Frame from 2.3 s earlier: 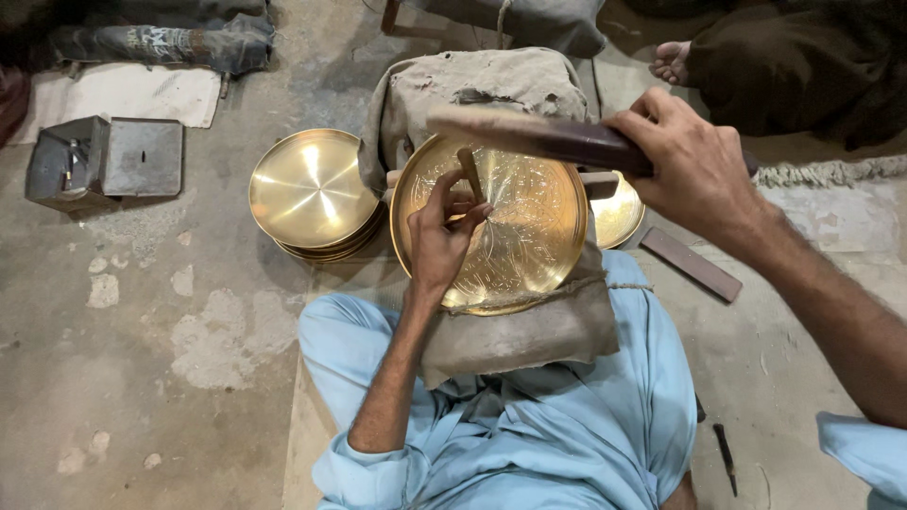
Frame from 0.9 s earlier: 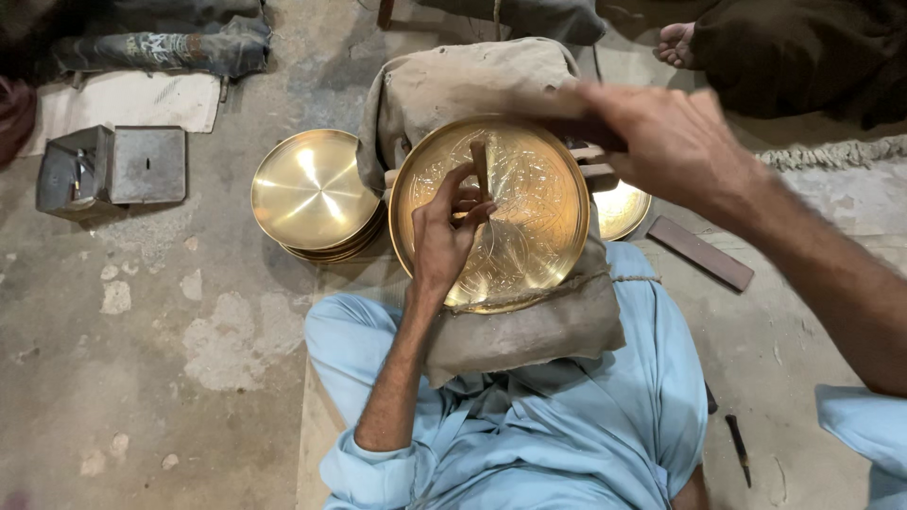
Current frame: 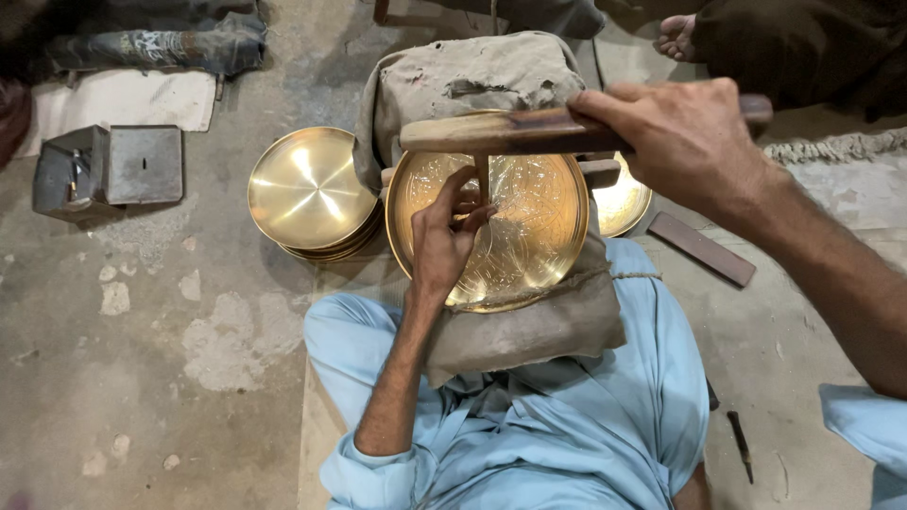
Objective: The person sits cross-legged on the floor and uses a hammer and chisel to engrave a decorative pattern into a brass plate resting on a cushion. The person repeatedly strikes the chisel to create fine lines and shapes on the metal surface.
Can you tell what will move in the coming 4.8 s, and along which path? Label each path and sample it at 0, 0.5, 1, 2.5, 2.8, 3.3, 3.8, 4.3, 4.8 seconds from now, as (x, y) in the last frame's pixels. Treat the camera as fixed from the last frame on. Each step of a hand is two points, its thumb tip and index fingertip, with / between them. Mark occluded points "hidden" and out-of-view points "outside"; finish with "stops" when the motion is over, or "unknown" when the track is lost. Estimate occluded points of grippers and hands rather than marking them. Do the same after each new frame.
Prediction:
flat wooden mallet stick: (584, 126) (580, 136) (579, 144) (604, 149) (601, 148) (597, 161) (593, 164) (591, 168) (598, 175)
small metal chisel: (483, 180) (486, 181) (487, 183) (497, 188) (497, 185) (498, 193) (500, 193) (504, 193) (504, 200)
left hand: (489, 207)/(476, 164) (490, 209)/(479, 166) (491, 209)/(482, 170) (496, 218)/(494, 177) (491, 218)/(490, 174) (493, 219)/(497, 179) (494, 224)/(496, 180) stops
right hand: (615, 130)/(587, 103) (610, 148)/(584, 109) (606, 156)/(586, 114) (631, 164)/(617, 124) (627, 166)/(618, 129) (623, 178)/(609, 150) (617, 183)/(603, 144) (616, 187)/(599, 141) (615, 183)/(610, 146)

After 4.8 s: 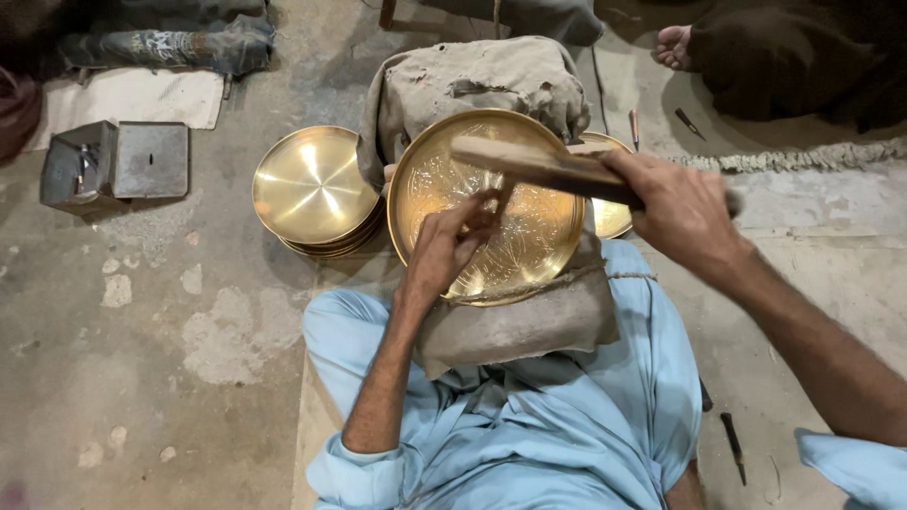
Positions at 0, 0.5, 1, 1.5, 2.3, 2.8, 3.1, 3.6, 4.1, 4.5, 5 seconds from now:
flat wooden mallet stick: (595, 177) (616, 138) (610, 172) (573, 175) (578, 132) (580, 137) (576, 131) (582, 113) (591, 125) (609, 170) (616, 212)
small metal chisel: (503, 200) (503, 201) (452, 192) (476, 169) (481, 170) (480, 174) (482, 173) (486, 176) (492, 181) (504, 183) (530, 202)
left hand: (495, 227)/(502, 181) (498, 232)/(502, 184) (472, 199)/(456, 168) (492, 197)/(474, 148) (494, 193)/(483, 147) (491, 199)/(480, 153) (492, 203)/(481, 159) (494, 206)/(482, 157) (494, 208)/(489, 162) (494, 211)/(502, 167) (505, 225)/(533, 190)
right hand: (612, 185)/(608, 149) (637, 205)/(618, 157) (618, 227)/(617, 171) (573, 261)/(578, 229) (608, 152)/(574, 97) (610, 160)/(572, 103) (616, 160)/(584, 99) (628, 166)/(600, 93) (632, 182)/(615, 105) (644, 195)/(619, 139) (625, 238)/(639, 188)

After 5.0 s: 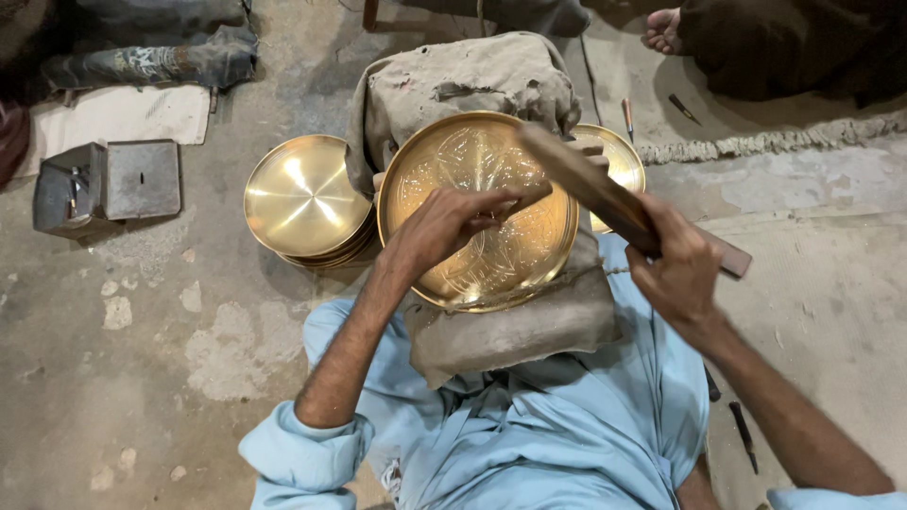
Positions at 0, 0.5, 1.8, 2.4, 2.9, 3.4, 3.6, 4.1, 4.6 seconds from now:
flat wooden mallet stick: (612, 205) (618, 222) (621, 183) (596, 129) (601, 136) (646, 159) (636, 191) (632, 145) (594, 129)
small metal chisel: (524, 200) (530, 203) (504, 186) (474, 180) (465, 181) (515, 196) (519, 200) (499, 187) (473, 187)
left hand: (500, 225)/(526, 189) (501, 221)/(530, 193) (492, 212)/(502, 167) (475, 205)/(472, 166) (482, 206)/(464, 166) (495, 225)/(516, 182) (497, 225)/(518, 186) (486, 218)/(493, 173) (483, 211)/(471, 173)
right hand: (623, 231)/(634, 180) (621, 240)/(633, 192) (642, 206)/(632, 154) (618, 151)/(581, 95) (625, 152)/(577, 103) (640, 216)/(648, 142) (639, 216)/(651, 152) (634, 182)/(631, 114) (614, 150)/(578, 91)

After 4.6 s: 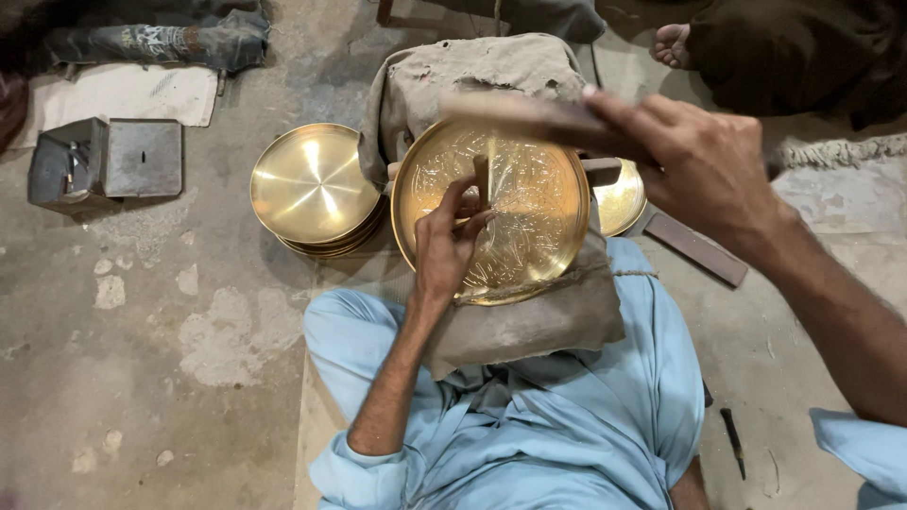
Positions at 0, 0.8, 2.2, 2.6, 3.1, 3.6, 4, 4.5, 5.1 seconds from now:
flat wooden mallet stick: (607, 133) (585, 134) (566, 138) (578, 151) (577, 147) (614, 165) (623, 207) (582, 192) (559, 123)
small metal chisel: (482, 184) (484, 191) (481, 197) (484, 196) (487, 198) (499, 202) (492, 200) (364, 236) (387, 230)
left hand: (490, 209)/(481, 171) (494, 217)/(478, 175) (493, 222)/(477, 184) (496, 224)/(484, 183) (493, 227)/(483, 186) (493, 233)/(495, 192) (488, 227)/(496, 183) (394, 259)/(365, 229) (411, 254)/(384, 216)
right hand: (624, 155)/(593, 95) (623, 159)/(577, 119) (607, 162)/(561, 119) (598, 167)/(561, 117) (614, 176)/(583, 118) (630, 202)/(615, 141) (643, 230)/(630, 181) (566, 235)/(582, 188) (562, 158)/(561, 101)

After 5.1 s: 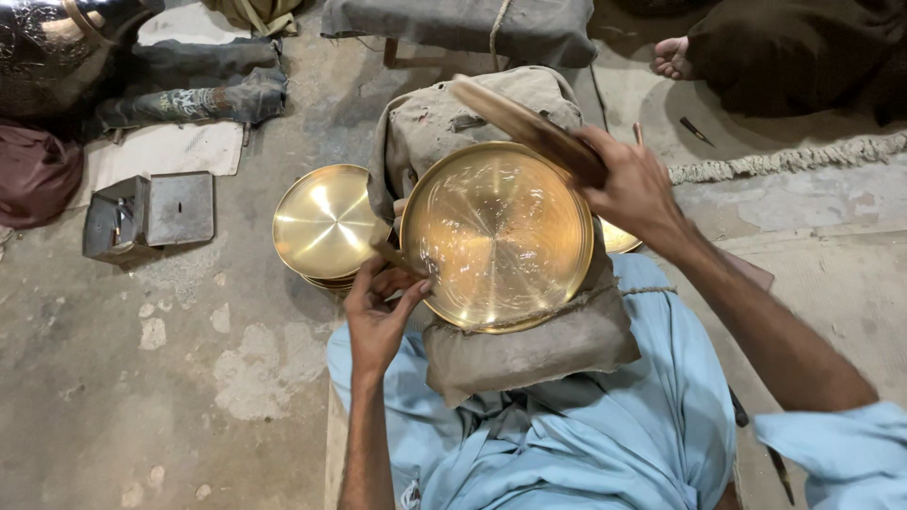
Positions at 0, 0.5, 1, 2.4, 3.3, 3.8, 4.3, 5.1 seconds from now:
flat wooden mallet stick: (560, 146) (598, 175) (613, 178) (626, 168) (625, 156) (620, 152) (609, 148) (608, 134)
small metal chisel: (401, 261) (461, 204) (496, 199) (513, 197) (510, 197) (506, 198) stops
left hand: (425, 283)/(397, 247) (485, 233)/(456, 184) (502, 228)/(497, 182) (506, 229)/(511, 189) (508, 230)/(511, 183) (504, 230)/(504, 188) (503, 232)/(497, 188) (503, 235)/(498, 195)
right hand: (566, 179)/(560, 125) (555, 252)/(562, 224) (620, 253)/(627, 197) (652, 214)/(639, 145) (646, 190)/(625, 124) (652, 193)/(618, 128) (646, 188)/(612, 127) (641, 186)/(608, 130)

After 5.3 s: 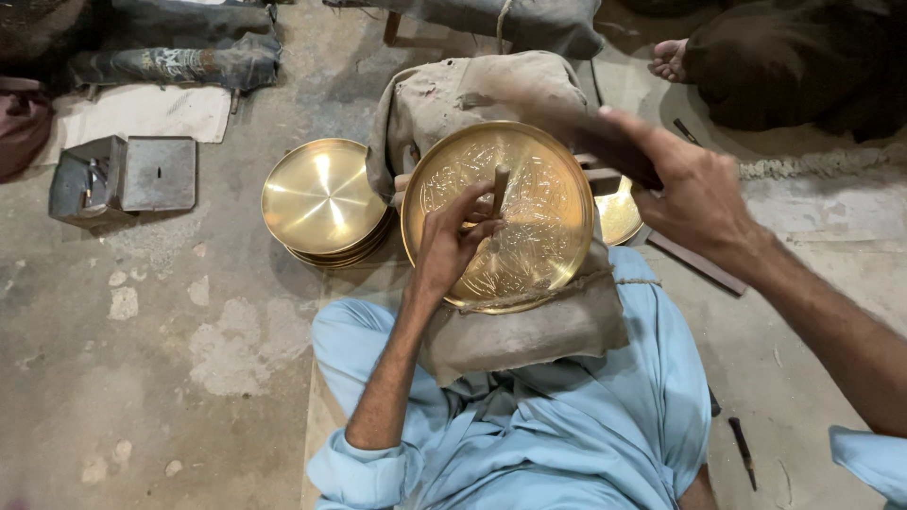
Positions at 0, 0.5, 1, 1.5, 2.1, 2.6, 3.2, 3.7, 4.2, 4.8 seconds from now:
flat wooden mallet stick: (607, 142) (593, 135) (577, 143) (577, 149) (568, 130) (599, 155) (591, 119) (598, 128) (590, 125) (556, 96)
small metal chisel: (499, 193) (492, 196) (488, 201) (487, 200) (488, 208) (466, 203) (481, 179) stops
left hand: (498, 223)/(492, 180) (498, 226)/(489, 186) (499, 228)/(484, 191) (497, 229)/(480, 194) (497, 234)/(483, 198) (478, 218)/(465, 189) (497, 210)/(478, 171) (499, 212)/(480, 177) (495, 208)/(480, 171) (496, 210)/(478, 169)
right hand: (635, 177)/(607, 117) (621, 165)/(590, 110) (611, 164)/(571, 117) (615, 164)/(552, 118) (599, 168)/(555, 120) (633, 174)/(592, 127) (617, 169)/(611, 103) (614, 134)/(577, 94) (616, 134)/(570, 92) (597, 143)/(553, 91)

